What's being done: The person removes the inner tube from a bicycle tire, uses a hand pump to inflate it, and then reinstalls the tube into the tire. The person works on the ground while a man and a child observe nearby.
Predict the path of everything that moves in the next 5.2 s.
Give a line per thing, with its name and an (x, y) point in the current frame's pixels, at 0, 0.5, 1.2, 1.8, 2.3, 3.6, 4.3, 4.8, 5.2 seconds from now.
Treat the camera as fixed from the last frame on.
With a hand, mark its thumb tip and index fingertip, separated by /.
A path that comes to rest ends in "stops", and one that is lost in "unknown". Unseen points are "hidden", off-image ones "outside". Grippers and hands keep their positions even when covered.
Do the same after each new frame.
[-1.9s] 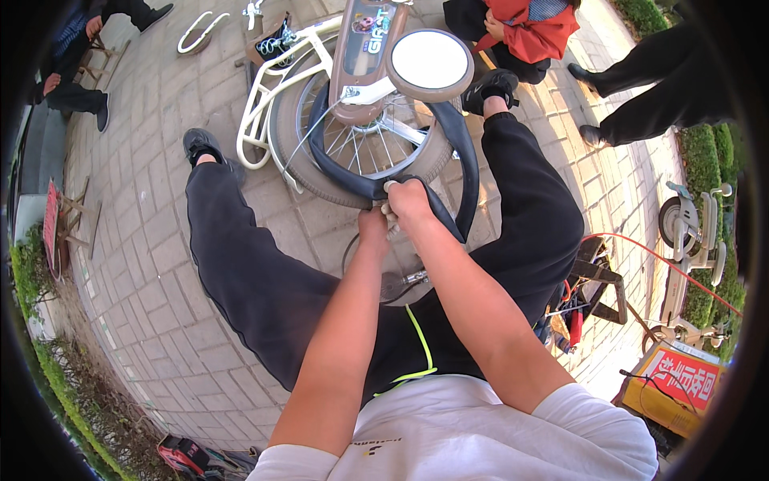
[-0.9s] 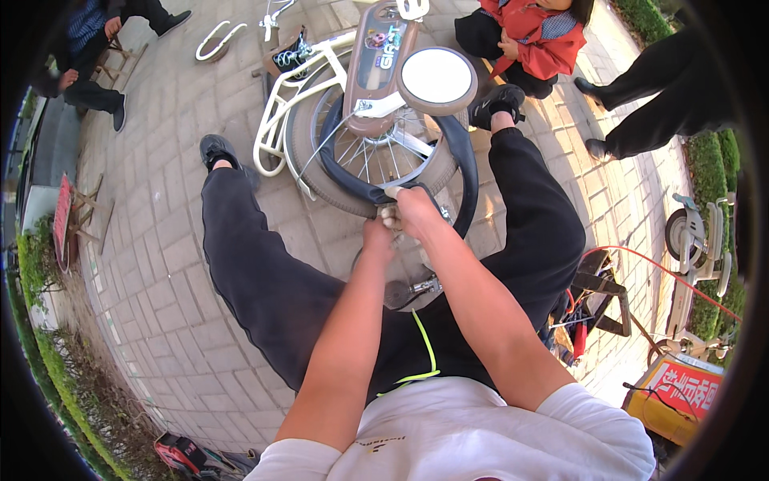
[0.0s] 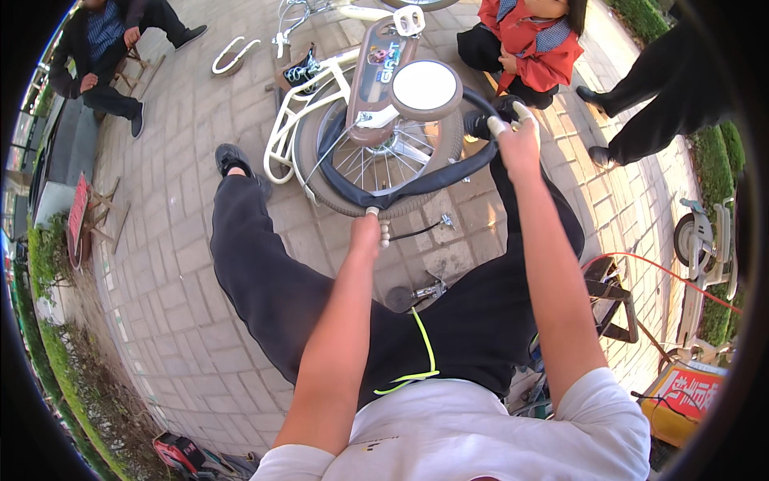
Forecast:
black rubber inner tube: (439, 179) (420, 134) (444, 144) (436, 170) (413, 164) (438, 168) (438, 168) (405, 194) (411, 163)
left hand: (375, 207)/(387, 221) (371, 198)/(382, 216) (385, 200)/(378, 213) (393, 217)/(383, 192) (386, 215)/(380, 194) (396, 217)/(380, 195) (391, 217)/(377, 190) (372, 218)/(365, 183) (376, 216)/(362, 184)
right hand: (492, 123)/(504, 111) (408, 163)/(414, 159) (397, 186)/(420, 181) (450, 182)/(461, 175) (430, 156)/(435, 152) outside outside (434, 204)/(436, 199) (432, 156)/(432, 154)

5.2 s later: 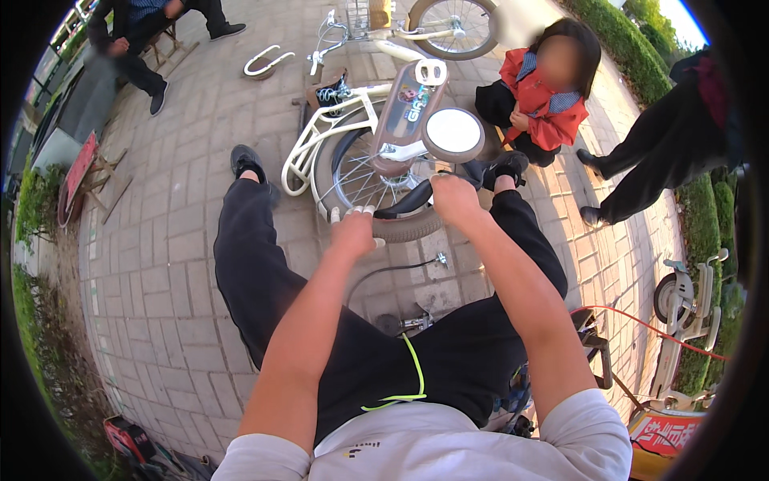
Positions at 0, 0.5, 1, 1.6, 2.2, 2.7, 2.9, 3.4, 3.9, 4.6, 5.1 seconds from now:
black rubber inner tube: (418, 198) (437, 187) (440, 197) (423, 212) (425, 186) (426, 188) (428, 185) (402, 203) (383, 207) (396, 211) (416, 192)
left hand: (377, 243)/(368, 211) (389, 228)/(376, 211) (386, 238)/(382, 224) (391, 244)/(388, 216) (381, 238)/(372, 217) (383, 245)/(378, 222) (372, 244)/(369, 218) (390, 248)/(385, 218) (371, 242)/(361, 214) (392, 244)/(381, 207) (392, 245)/(377, 223)
right hand: (438, 195)/(438, 194) (433, 193)/(441, 192) (409, 228)/(415, 223) (436, 219)/(441, 212) (418, 206)/(424, 203) (397, 222)/(403, 217) (408, 212)/(406, 207) (421, 193)/(420, 193) (407, 212)/(410, 210) (408, 214)/(416, 207) (384, 209)/(396, 209)

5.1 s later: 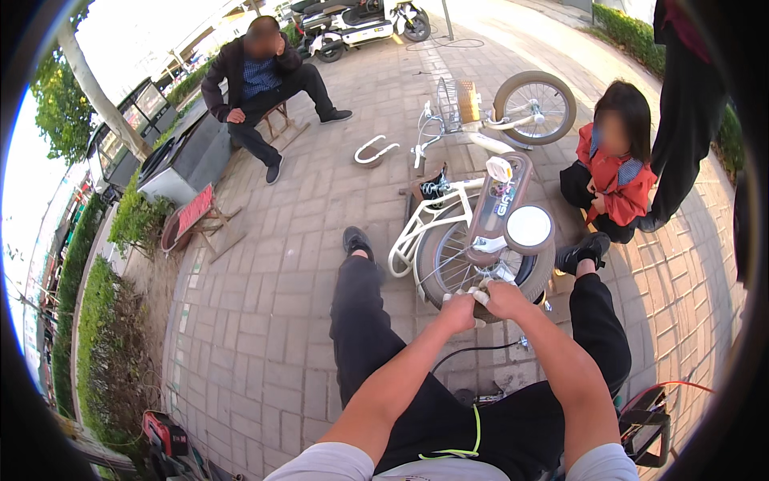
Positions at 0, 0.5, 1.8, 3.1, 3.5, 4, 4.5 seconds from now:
black rubber inner tube: (505, 279) (508, 281) (523, 270) hidden hidden hidden hidden
right hand: (476, 294)/(487, 294) (483, 298)/(492, 298) (484, 307)/(501, 300) (488, 302)/(496, 300) (498, 297)/(508, 291) (490, 298)/(506, 296) (485, 296)/(491, 296)

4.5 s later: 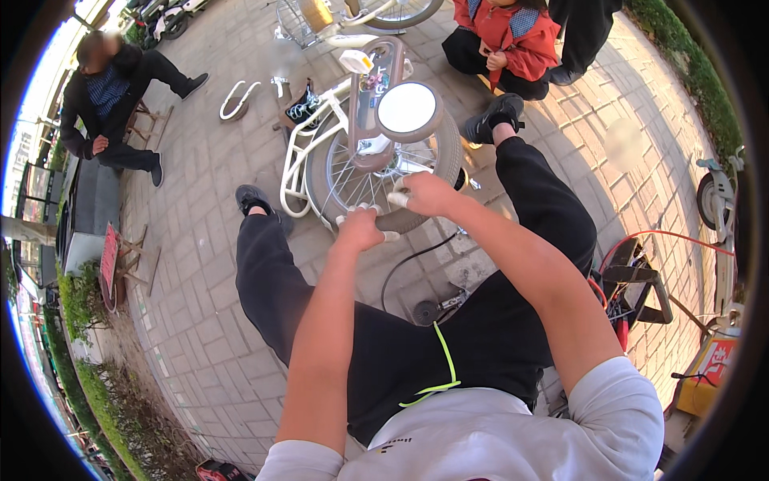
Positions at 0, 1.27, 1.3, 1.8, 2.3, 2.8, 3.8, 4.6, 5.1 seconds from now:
left hand: (392, 237)/(376, 215) (378, 212)/(389, 217) (377, 213)/(386, 216) (376, 221)/(384, 217) (367, 216)/(376, 214) (362, 214)/(370, 214) (360, 218)/(374, 220) (359, 211)/(366, 214) (385, 218)/(394, 219)
right hand: (393, 203)/(402, 199) (418, 189)/(425, 194) (416, 193)/(423, 196) (422, 201)/(423, 196) (433, 174)/(445, 175) (435, 172)/(446, 172) (446, 148)/(450, 147) (443, 159)/(451, 157) (434, 182)/(454, 177)

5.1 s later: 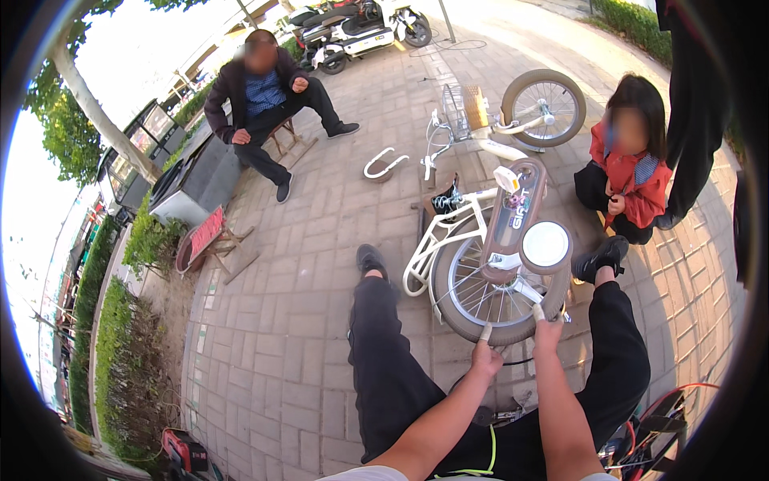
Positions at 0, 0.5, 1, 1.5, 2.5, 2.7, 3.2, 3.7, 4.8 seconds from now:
bicycle rear wheel with brown tire: (500, 279) (498, 278) (497, 277) (497, 275) (500, 281) (501, 281) (501, 279) (499, 280) (491, 252)
left hand: (483, 324)/(488, 326) (481, 322)/(485, 326) (473, 313)/(476, 320) (464, 307)/(464, 311) (475, 312)/(477, 320) (476, 311)/(476, 319) (468, 311)/(471, 316) (455, 304)/(459, 308) (449, 301)/(454, 304)
right hand: (536, 305)/(552, 305) (543, 300)/(557, 286) (541, 292)/(555, 289) (543, 286)/(552, 283) (537, 301)/(547, 294) (539, 300)/(547, 295) (542, 289)/(559, 280) (558, 310)/(557, 312) (557, 476)/(550, 480)

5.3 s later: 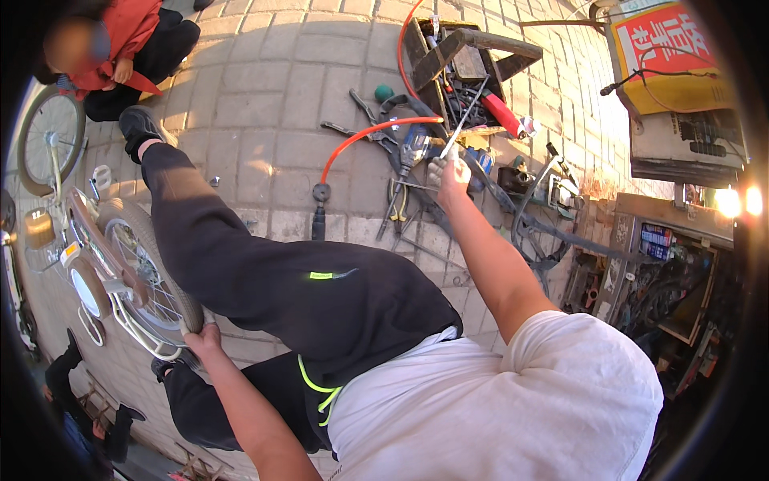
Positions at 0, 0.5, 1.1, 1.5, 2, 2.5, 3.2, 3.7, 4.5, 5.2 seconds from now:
bicycle rear wheel with brown tire: (142, 267) (151, 269) (156, 255) (161, 264) (162, 267) (159, 266) (163, 263) (155, 261) (160, 260) (157, 270)
long metal tire lever: (464, 120) (445, 114) (225, 195) (159, 235) (152, 227) (143, 232) (151, 288) (233, 339) (179, 213) (160, 210)
left hand: (181, 314)/(183, 303) (187, 312)/(190, 303) (183, 312)/(193, 304) (185, 303)/(194, 298) (191, 301)/(194, 298) (191, 302)/(194, 298) (198, 291)/(202, 285) (200, 301)/(204, 279) (191, 318)/(197, 303) (189, 312)/(197, 299)
right hand: (451, 146)/(441, 155) (474, 161)/(466, 171) (182, 262)/(187, 264) (147, 265)/(150, 256) (152, 266)/(158, 258) (147, 276)/(153, 272) (141, 316)/(141, 316) (227, 356)/(214, 361) (149, 228)/(150, 232) (132, 210)/(142, 214)

